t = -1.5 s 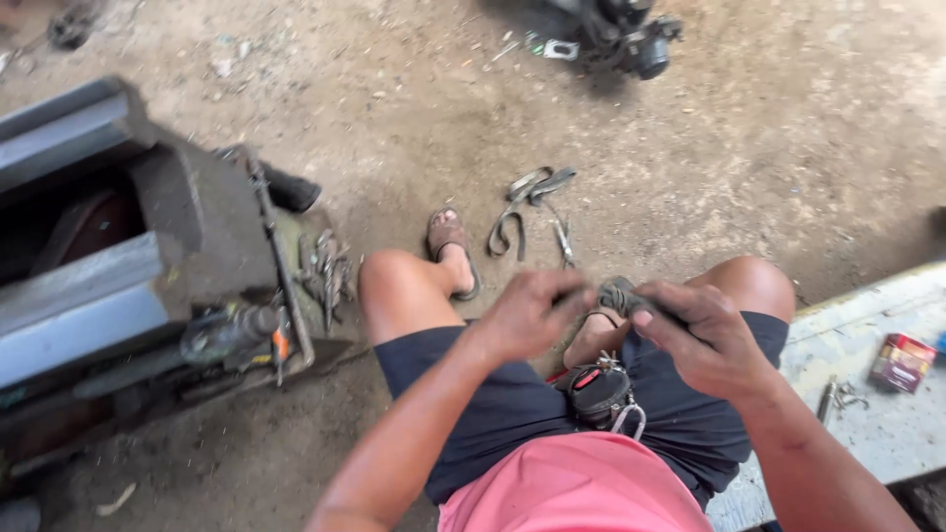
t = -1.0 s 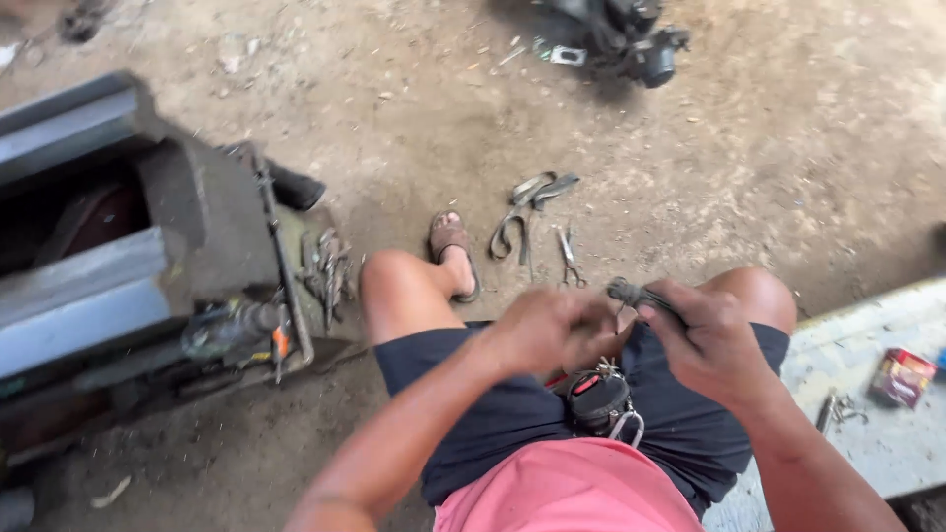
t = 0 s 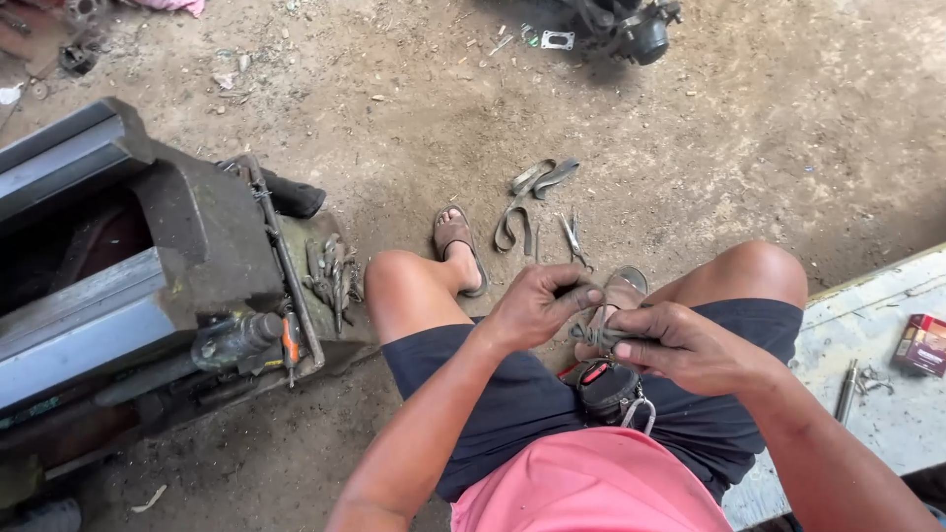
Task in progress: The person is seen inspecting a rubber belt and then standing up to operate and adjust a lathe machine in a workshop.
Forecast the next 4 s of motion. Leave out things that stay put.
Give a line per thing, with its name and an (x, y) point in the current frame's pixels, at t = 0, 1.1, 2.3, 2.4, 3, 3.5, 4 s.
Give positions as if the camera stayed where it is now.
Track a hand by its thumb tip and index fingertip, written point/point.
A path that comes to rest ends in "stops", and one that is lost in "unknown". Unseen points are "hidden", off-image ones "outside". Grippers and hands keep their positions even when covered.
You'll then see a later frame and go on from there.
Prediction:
rubber-wrapped rod: (606, 338) (611, 303) (602, 324) (619, 296) (628, 303) (624, 298) (646, 275)
left hand: (602, 289)/(599, 301) (609, 274)/(600, 284) (626, 270)/(618, 287) (613, 282)/(614, 295) (635, 290)/(627, 290) (622, 278)/(615, 287) (632, 323)/(632, 335)
right hand: (599, 343)/(614, 374) (630, 298)/(609, 317) (620, 328)/(608, 325) (636, 315)/(632, 315) (632, 311)/(622, 294) (646, 311)/(634, 286) (663, 288)/(664, 277)

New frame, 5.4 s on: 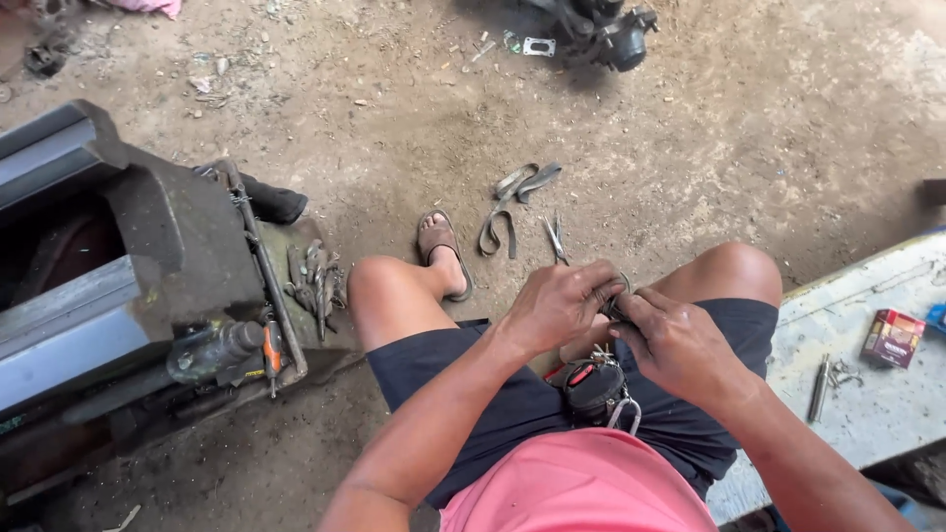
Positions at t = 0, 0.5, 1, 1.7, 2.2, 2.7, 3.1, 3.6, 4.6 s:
rubber-wrapped rod: (613, 307) (602, 322) (611, 285) (632, 276) (631, 295) (621, 302) (597, 328) (634, 277) (605, 336)
left hand: (625, 282)/(611, 292) (616, 293)/(616, 305) (608, 294)/(607, 301) (639, 314)/(629, 313) (628, 300)/(612, 302) (626, 275)/(616, 289) (622, 310)/(624, 312) (637, 314)/(633, 330) (648, 264)/(649, 263)
right hand: (616, 324)/(618, 307) (620, 333)/(615, 316) (636, 301)/(621, 294) (656, 294)/(658, 294) (635, 301)/(645, 301) (637, 313)/(631, 289) (626, 335)/(608, 331) (660, 288)/(657, 286) (631, 339)/(630, 339)

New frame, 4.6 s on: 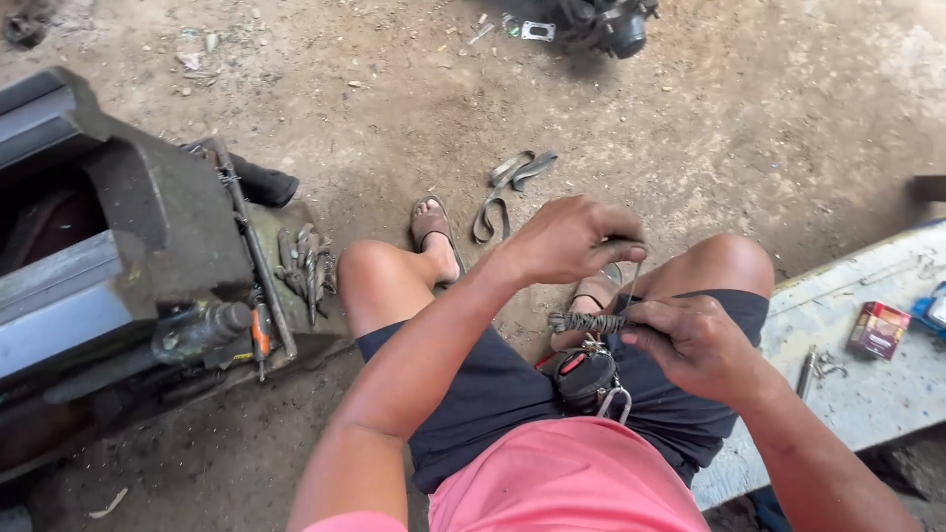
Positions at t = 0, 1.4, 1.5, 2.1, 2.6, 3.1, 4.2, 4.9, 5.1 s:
rubber-wrapped rod: (596, 322) (615, 312) (614, 330) (667, 280) (659, 297) (647, 328) (648, 294) (631, 301) (605, 328)
left hand: (642, 252)/(642, 251) (620, 248)/(628, 242) (616, 246)/(607, 248) (637, 336)/(636, 336) (640, 340)/(640, 340) (626, 308)/(621, 318) (617, 347)/(616, 347) (620, 343)/(618, 344) (614, 285)/(612, 289)
right hand: (621, 326)/(621, 326) (642, 321)/(634, 313) (642, 343)/(640, 326) (704, 302)/(705, 289) (694, 311)/(690, 305) (628, 343)/(635, 299) (655, 311)/(653, 293) (648, 312)/(642, 293) (627, 332)/(612, 320)

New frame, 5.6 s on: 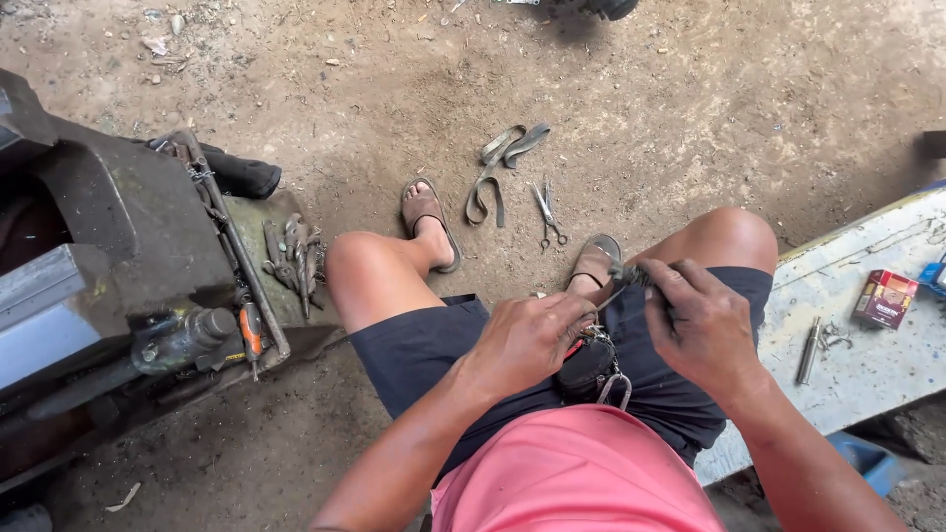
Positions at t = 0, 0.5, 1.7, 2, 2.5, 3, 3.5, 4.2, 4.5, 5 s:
rubber-wrapped rod: (633, 276) (625, 297) (617, 305) (590, 346) (589, 342) (576, 343) (607, 282) (599, 287) (600, 293) (593, 285)
left hand: (592, 318)/(589, 320) (613, 277)/(621, 283) (629, 303)/(604, 307) (595, 337)/(595, 340) (606, 329)/(601, 333) (598, 328)/(599, 333) (605, 294)/(604, 275) (599, 294)/(599, 274) (599, 299)/(598, 277) (597, 300)/(591, 279)
right hand: (651, 287)/(639, 264) (646, 312)/(620, 298) (636, 315)/(617, 300) (630, 360)/(596, 345) (615, 359)/(607, 342) (596, 362)/(596, 346) (613, 296)/(612, 284) (611, 297)/(613, 293) (605, 302)/(606, 298) (607, 295)/(609, 301)

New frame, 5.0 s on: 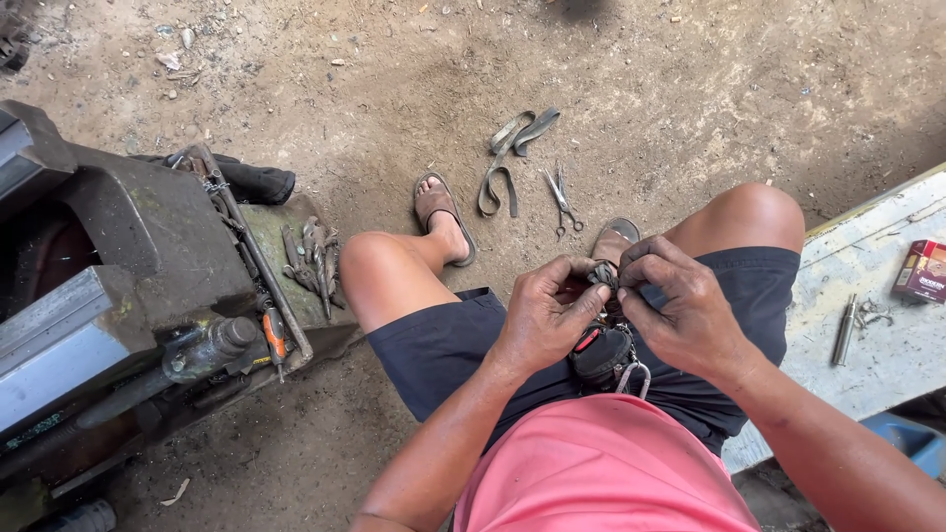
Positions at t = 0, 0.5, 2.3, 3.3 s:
rubber-wrapped rod: (603, 276) (587, 260) (440, 104) (398, 33)
metal scissors: (563, 202) (563, 202) (577, 205) (602, 57)
long gray rubber belt strip: (510, 149) (510, 149) (510, 149) (494, 103)
left hand: (608, 290)/(602, 270) (591, 258)/(583, 259) (462, 94)/(459, 97) (378, 2)/outside
right hand: (618, 285)/(620, 291) (600, 302)/(606, 308) (574, 189)/(574, 192) (531, 33)/(555, 22)

